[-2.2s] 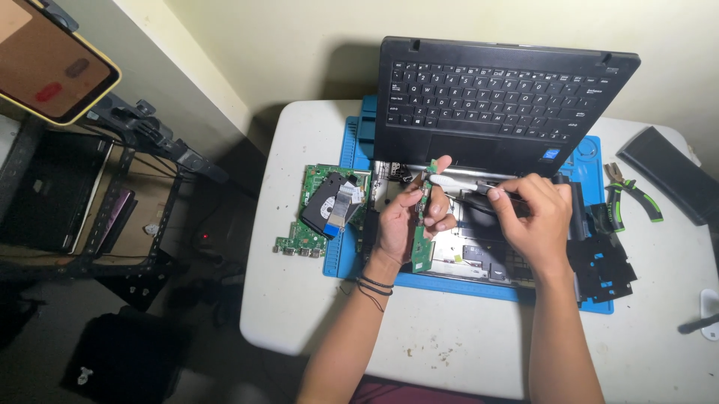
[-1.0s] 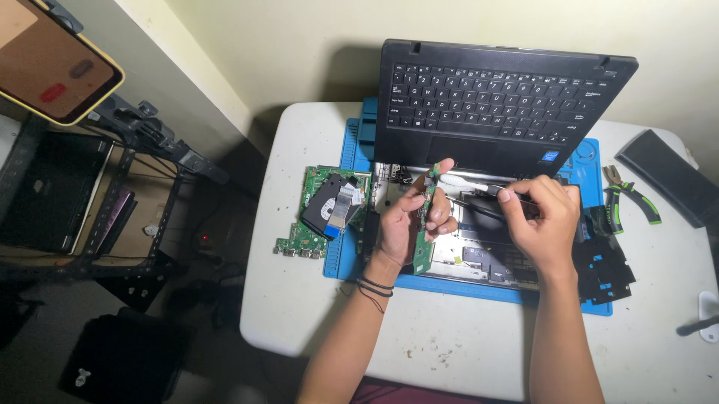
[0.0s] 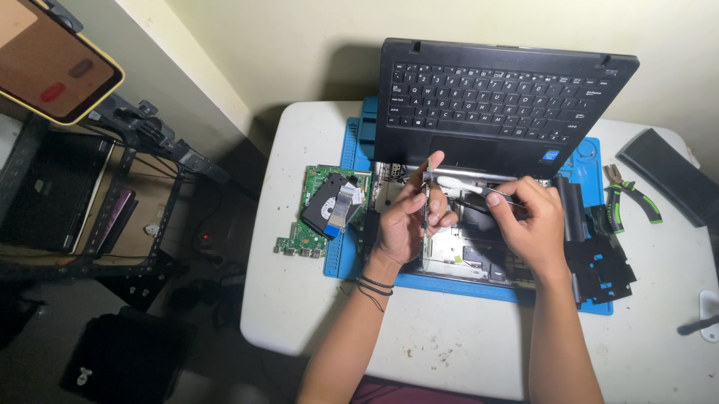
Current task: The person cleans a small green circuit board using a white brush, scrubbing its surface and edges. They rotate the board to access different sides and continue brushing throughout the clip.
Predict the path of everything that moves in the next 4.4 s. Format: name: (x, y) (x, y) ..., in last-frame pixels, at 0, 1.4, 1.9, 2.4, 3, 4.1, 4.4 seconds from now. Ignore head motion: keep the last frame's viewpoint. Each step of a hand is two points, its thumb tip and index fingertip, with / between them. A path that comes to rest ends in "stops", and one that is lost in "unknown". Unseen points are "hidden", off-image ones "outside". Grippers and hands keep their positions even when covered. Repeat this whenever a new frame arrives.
white toothbrush with dark grip: (484, 192) (487, 188) (497, 184) (492, 191) (495, 192) (483, 196) (483, 194)
right hand: (489, 193)/(494, 199) (490, 191)/(500, 196) (501, 185)/(509, 194) (496, 193)/(506, 200) (500, 192)/(509, 199) (486, 195)/(494, 201) (486, 196)/(497, 200)

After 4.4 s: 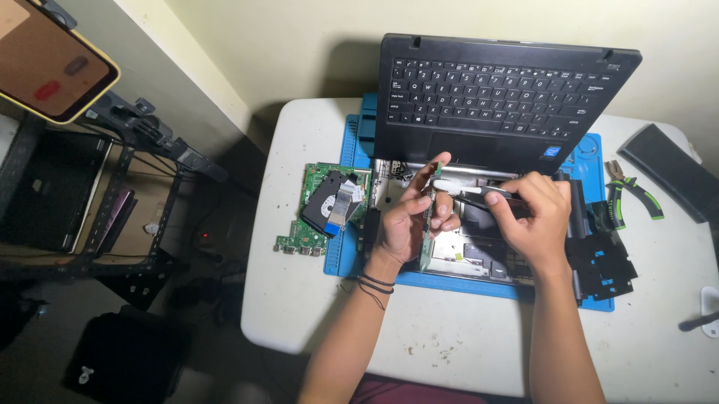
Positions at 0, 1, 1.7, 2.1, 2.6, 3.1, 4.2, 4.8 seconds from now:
small narrow green circuit board: (429, 218) (428, 218) (428, 218) (435, 220) (429, 220) (425, 217) (430, 210) (421, 196)
white toothbrush with dark grip: (483, 191) (491, 188) (484, 187) (479, 192) (478, 189) (491, 186) (494, 186) (461, 229)
left hand: (430, 202)/(448, 154) (427, 199)/(446, 154) (428, 198)/(447, 154) (437, 204)/(458, 157) (429, 198)/(453, 155) (424, 196)/(450, 154) (428, 186)/(424, 145) (408, 176)/(395, 155)
right hand: (487, 193)/(498, 197) (496, 189)/(503, 196) (489, 190)/(498, 195) (480, 193)/(492, 197) (482, 192)/(493, 195) (495, 189)/(504, 195) (495, 185)/(500, 195) (451, 232)/(455, 224)

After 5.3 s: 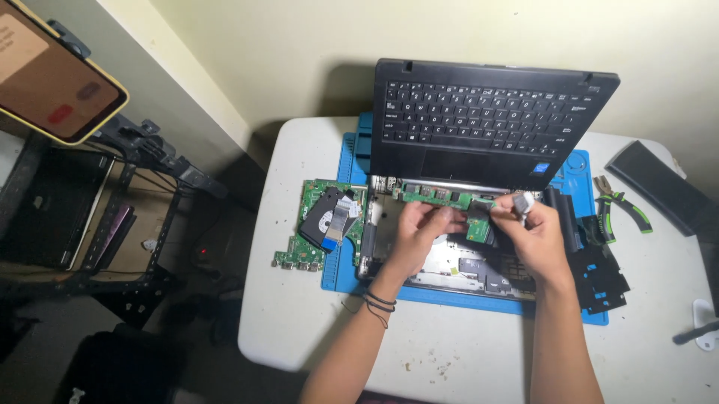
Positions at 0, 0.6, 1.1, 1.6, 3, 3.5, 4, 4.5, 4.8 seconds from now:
white toothbrush with dark grip: (524, 211) (481, 198) (466, 204) (467, 203) (471, 208) (487, 211) (481, 212) (472, 214) (472, 215)
left hand: (449, 211)/(444, 198) (439, 206)/(433, 200) (438, 206)/(424, 197) (446, 213)/(432, 205) (450, 213)/(447, 213) (445, 209)/(442, 201) (448, 211)/(444, 203) (453, 210)/(448, 205) (456, 212)/(451, 207)
right hand: (490, 211)/(491, 209) (493, 201)/(495, 200) (481, 206)/(487, 203) (481, 205)/(488, 204) (485, 208)/(491, 209) (500, 208)/(504, 212) (500, 205)/(507, 215) (486, 211)/(494, 211) (486, 213)/(495, 213)

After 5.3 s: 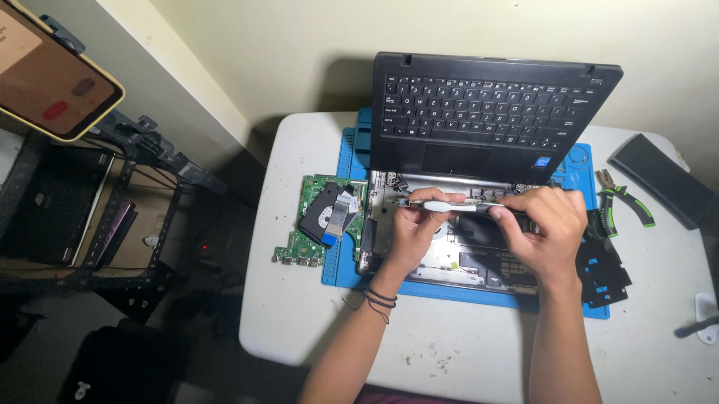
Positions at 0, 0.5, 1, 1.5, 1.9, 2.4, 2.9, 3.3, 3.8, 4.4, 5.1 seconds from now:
small narrow green circuit board: (449, 204) (449, 211) (441, 219) (450, 232) (447, 230) (446, 227) (451, 234) (448, 232) (442, 224) (441, 205) (446, 204)
white toothbrush with dark grip: (476, 209) (490, 196) (492, 191) (484, 198) (494, 196) (498, 194) (496, 193) (493, 189) (487, 199) (489, 200) (480, 203)
left hand: (449, 209)/(448, 199) (448, 210)/(441, 212) (443, 212)/(446, 200) (451, 225)/(470, 208) (447, 220)/(468, 206) (445, 219)/(465, 207) (449, 227)/(473, 214) (450, 225)/(470, 213) (439, 216)/(448, 224) (435, 204)/(437, 180) (434, 203)/(439, 185)
right hand: (497, 201)/(503, 213) (509, 192)/(510, 208) (508, 192)/(512, 197) (501, 194)/(506, 206) (514, 194)/(517, 209) (517, 191)/(521, 208) (517, 191)/(518, 206) (515, 188)/(516, 204) (506, 197)/(510, 208) (507, 197)/(513, 211) (497, 196)/(507, 209)

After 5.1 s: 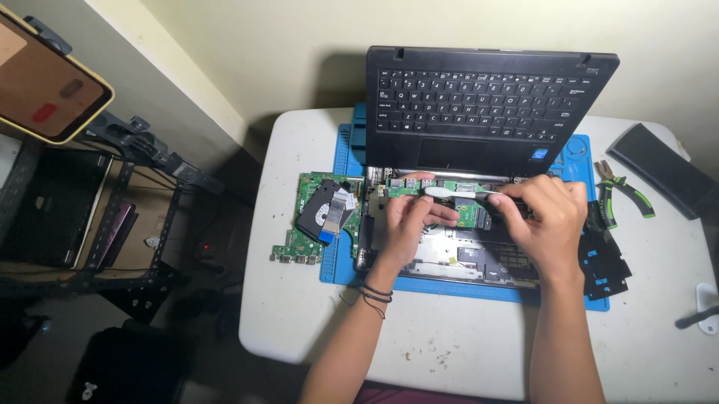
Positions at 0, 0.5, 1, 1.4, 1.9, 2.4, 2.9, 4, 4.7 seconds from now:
white toothbrush with dark grip: (476, 196) (498, 185) (493, 193) (491, 191) (490, 187) (474, 197) (467, 193) (481, 194) (492, 190)
left hand: (429, 197)/(435, 179) (427, 194)/(430, 178) (429, 195)/(431, 187) (429, 192)/(433, 196) (450, 202)/(459, 197) (455, 211)/(447, 177) (453, 209)/(444, 170) (450, 207)/(449, 178) (443, 209)/(440, 224)
right hand: (493, 189)/(503, 201) (521, 182)/(521, 199) (515, 187)/(518, 204) (481, 199)/(486, 200) (482, 197)/(487, 203) (490, 195)/(502, 198) (484, 194)/(496, 197) (502, 188)/(514, 201) (514, 185)/(519, 202)

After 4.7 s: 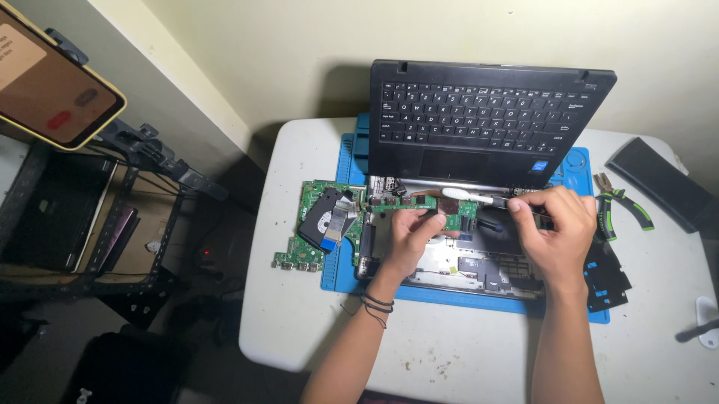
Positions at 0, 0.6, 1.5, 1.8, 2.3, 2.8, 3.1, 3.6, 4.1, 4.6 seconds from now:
small narrow green circuit board: (433, 208) (433, 207) (422, 212) (424, 213) (423, 211) (416, 207) stops
white toothbrush with dark grip: (493, 201) (513, 196) (506, 231) (474, 238) (495, 190) (494, 196) (492, 198) (501, 194) (492, 197) (492, 197)
left hand: (445, 218)/(442, 234) (446, 219)/(450, 210) (443, 229)/(447, 190) (443, 234)/(450, 188) (433, 224)/(434, 183) (426, 219)/(424, 181) (432, 220)/(429, 182) stops
right hand: (515, 196)/(519, 213) (480, 215)/(482, 206) (472, 218)/(472, 204) (464, 214)/(466, 196) (502, 200)/(498, 193) (513, 198)/(513, 201) (508, 199)/(511, 203) (519, 196)/(519, 200) (508, 199)/(511, 201) (515, 199)/(516, 211)

